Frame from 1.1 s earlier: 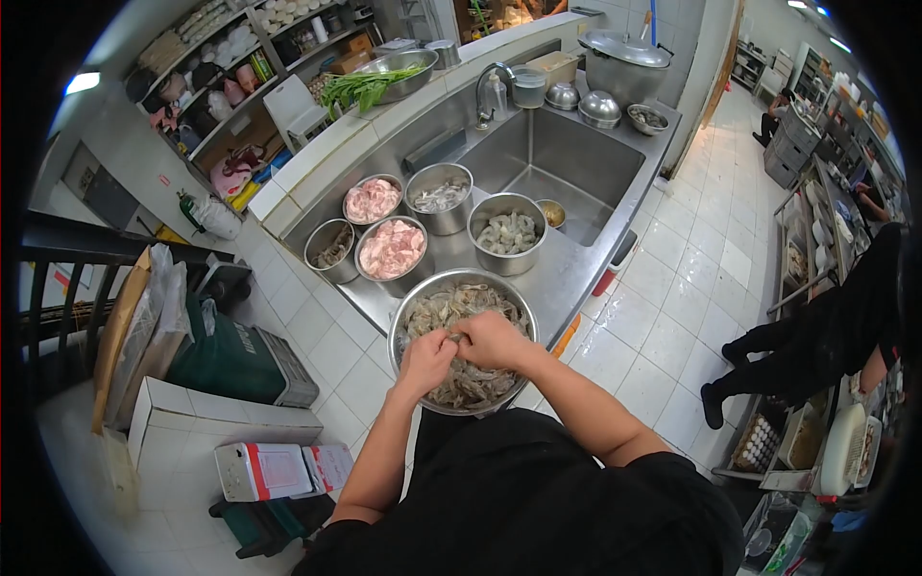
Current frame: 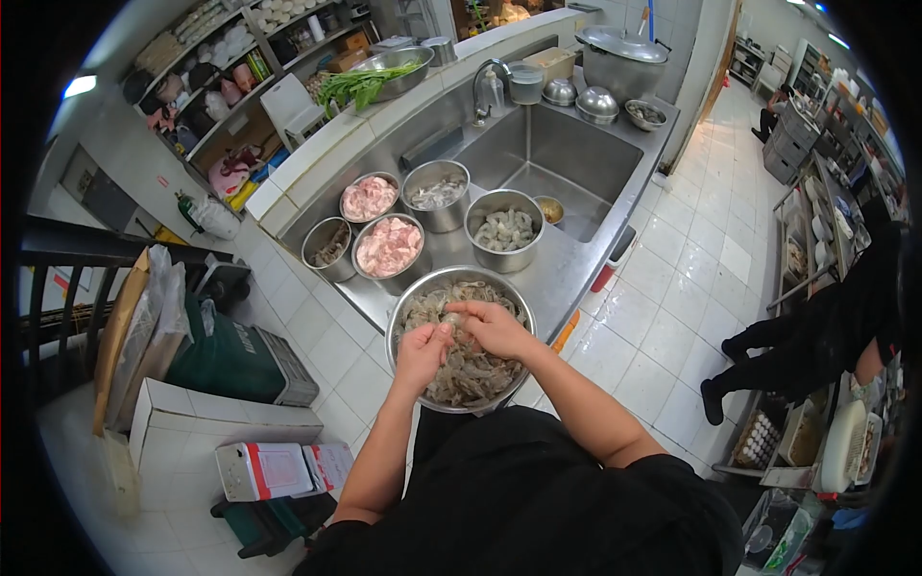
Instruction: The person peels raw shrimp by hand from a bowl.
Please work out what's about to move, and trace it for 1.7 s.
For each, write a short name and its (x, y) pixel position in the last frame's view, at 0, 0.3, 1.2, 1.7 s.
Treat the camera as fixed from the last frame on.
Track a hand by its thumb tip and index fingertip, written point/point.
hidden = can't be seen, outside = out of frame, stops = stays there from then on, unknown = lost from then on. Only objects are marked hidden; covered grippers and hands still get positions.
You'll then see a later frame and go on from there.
left hand: (445, 325)/(450, 343) (449, 330)/(449, 349) (484, 354)/(476, 342) (450, 329)/(445, 312)
right hand: (464, 320)/(453, 311) (467, 321)/(454, 315) (483, 313)/(485, 308) (488, 339)/(481, 315)

